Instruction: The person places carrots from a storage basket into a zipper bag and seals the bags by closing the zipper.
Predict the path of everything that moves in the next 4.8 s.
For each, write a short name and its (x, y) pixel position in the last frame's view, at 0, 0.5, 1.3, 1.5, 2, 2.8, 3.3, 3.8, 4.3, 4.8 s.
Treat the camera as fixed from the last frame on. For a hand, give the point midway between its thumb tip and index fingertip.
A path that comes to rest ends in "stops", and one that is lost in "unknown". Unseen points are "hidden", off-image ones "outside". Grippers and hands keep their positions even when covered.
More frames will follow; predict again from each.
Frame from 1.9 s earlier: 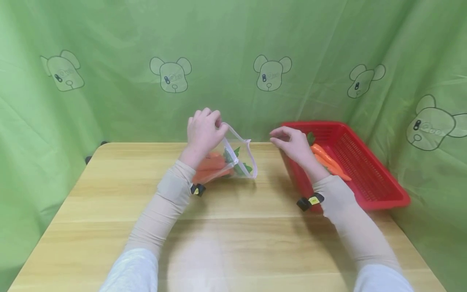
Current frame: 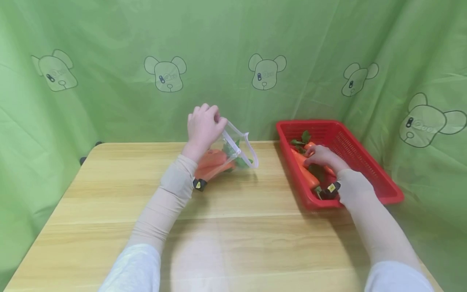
orange carrot with green leaves: (300, 158) (301, 157) (305, 140) (305, 135) (304, 124) (265, 135) (240, 146) (229, 153) (219, 157) (217, 158)
right hand: (314, 161) (316, 159) (329, 138) (331, 133) (333, 124) (294, 130) (268, 137) (264, 134) (251, 142) (265, 135)

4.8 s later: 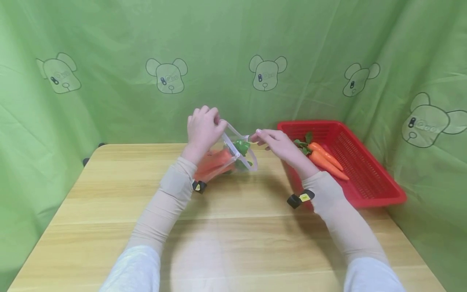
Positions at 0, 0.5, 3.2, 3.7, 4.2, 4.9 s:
orange carrot with green stalks: (310, 176) (310, 176) (307, 147) (319, 129) (325, 117) (282, 120)
right hand: (266, 136) (291, 125) (321, 153) (329, 133) (328, 120) (282, 122)

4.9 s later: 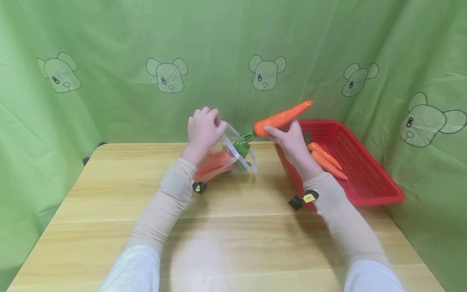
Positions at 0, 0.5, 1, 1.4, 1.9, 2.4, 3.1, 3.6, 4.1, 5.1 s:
orange carrot with green stalks: (282, 119) (258, 127) (254, 133) (257, 134) (246, 139) (238, 144) (217, 160) (217, 160) (217, 160) hidden
right hand: (281, 122) (263, 126) (265, 126) (272, 124) (269, 129) (267, 132) (271, 132) (297, 123) (319, 124) (325, 148)

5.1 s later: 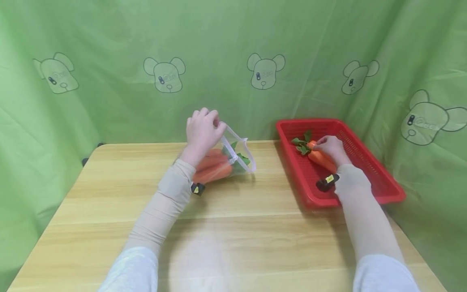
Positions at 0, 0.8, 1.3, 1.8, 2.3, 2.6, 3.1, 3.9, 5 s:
orange carrot with green leaves: (323, 162) (322, 164) (322, 161) (318, 151) (315, 140) (312, 133) (289, 129) (243, 143) (218, 160)
right hand: (325, 147) (322, 156) (322, 147) (328, 134) (335, 122) (337, 115) (320, 113) (271, 130) (259, 140)

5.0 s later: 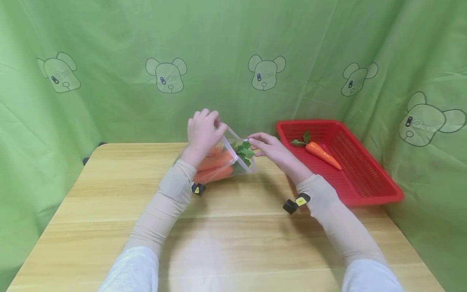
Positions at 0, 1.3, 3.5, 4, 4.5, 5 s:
orange carrot with green leaves: (324, 155) (324, 155) (319, 159) (321, 151) (322, 142) (324, 132)
right hand: (260, 140) (319, 131) (335, 165) unknown

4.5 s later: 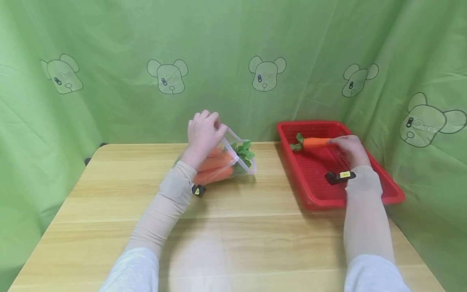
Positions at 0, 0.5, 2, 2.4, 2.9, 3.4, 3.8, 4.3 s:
orange carrot with green leaves: (323, 143) (324, 133) (275, 140) (260, 145) (244, 148) (234, 146) (237, 139) (224, 145)

